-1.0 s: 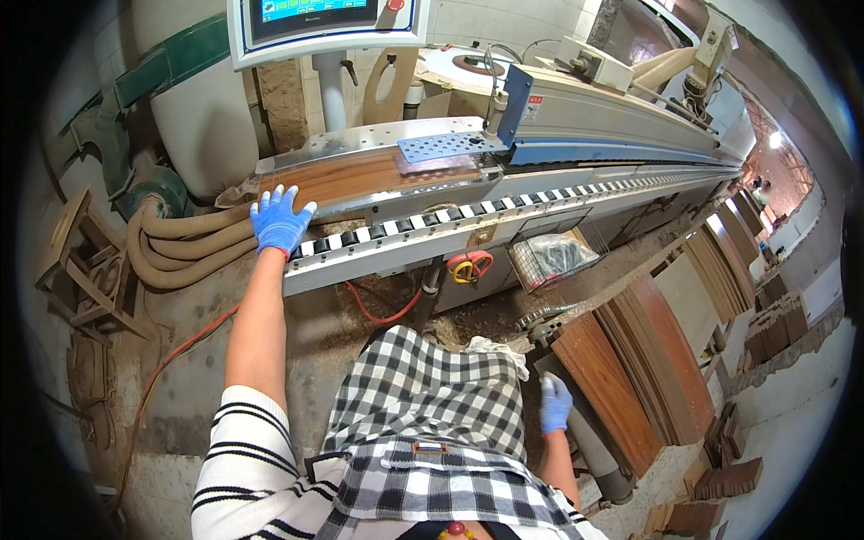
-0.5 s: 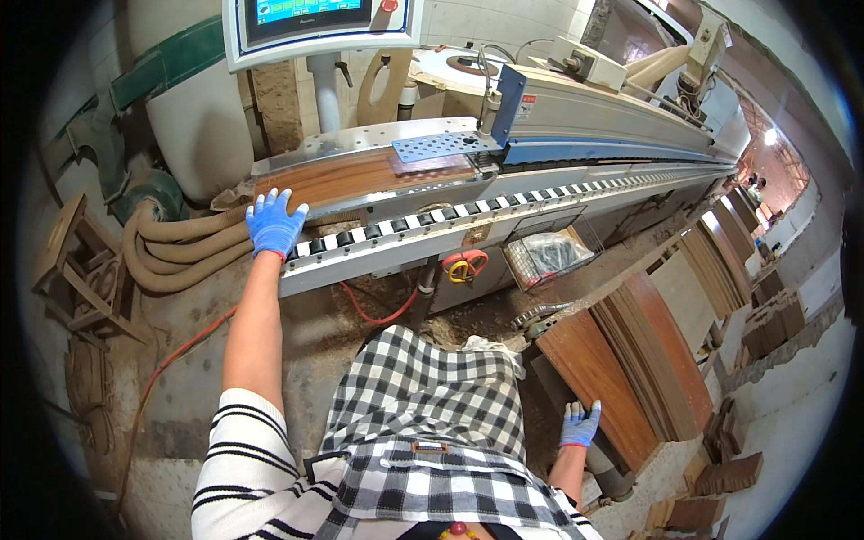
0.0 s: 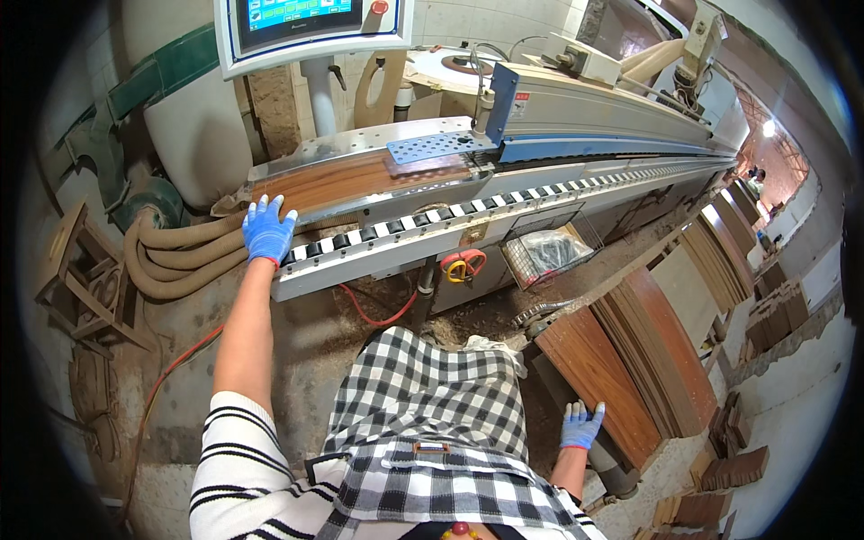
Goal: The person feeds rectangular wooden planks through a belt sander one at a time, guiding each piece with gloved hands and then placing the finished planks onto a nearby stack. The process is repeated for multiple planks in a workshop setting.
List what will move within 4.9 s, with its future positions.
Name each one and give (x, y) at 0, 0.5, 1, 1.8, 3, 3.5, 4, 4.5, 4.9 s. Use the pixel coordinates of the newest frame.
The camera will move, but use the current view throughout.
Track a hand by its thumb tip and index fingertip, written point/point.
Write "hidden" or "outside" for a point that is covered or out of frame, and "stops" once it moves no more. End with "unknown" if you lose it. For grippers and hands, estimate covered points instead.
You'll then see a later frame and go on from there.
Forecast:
brown wooden plank: (356, 177) (361, 176) (366, 176) (431, 167) hidden hidden hidden hidden hidden
brown wooden plank: (601, 383) (599, 383) (599, 383) (598, 381) (365, 205) (359, 176) stops
right hand: (607, 405)/(586, 401) (615, 417)/(595, 413) (628, 432)/(607, 426) (630, 441)/(616, 434) (504, 294)/(497, 282) (561, 335)/(561, 318) (539, 366)/(543, 350) (605, 403)/(588, 402) (598, 404)/(580, 402)

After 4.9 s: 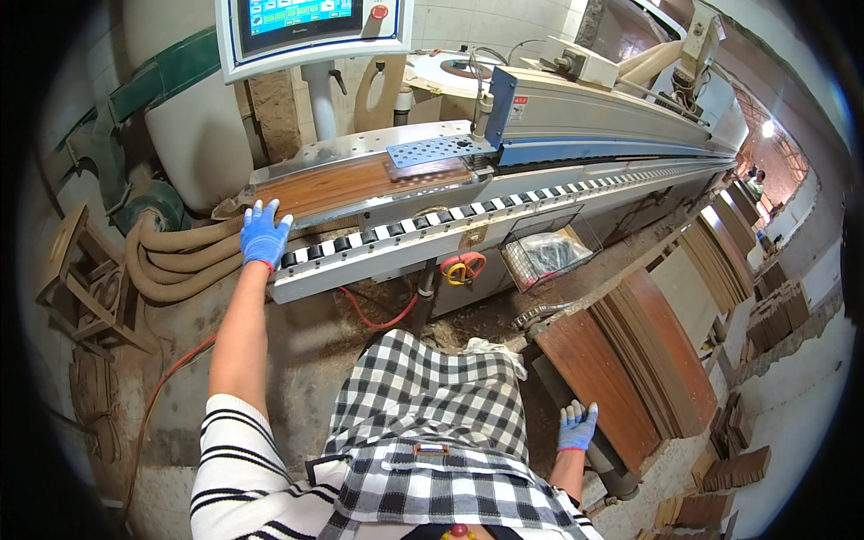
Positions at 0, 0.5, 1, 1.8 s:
brown wooden plank: (359, 182) (361, 182) (363, 182) (433, 171)
right hand: (598, 405)/(580, 403) (608, 416)/(590, 410) (624, 432)/(602, 426) (623, 434)/(611, 427)

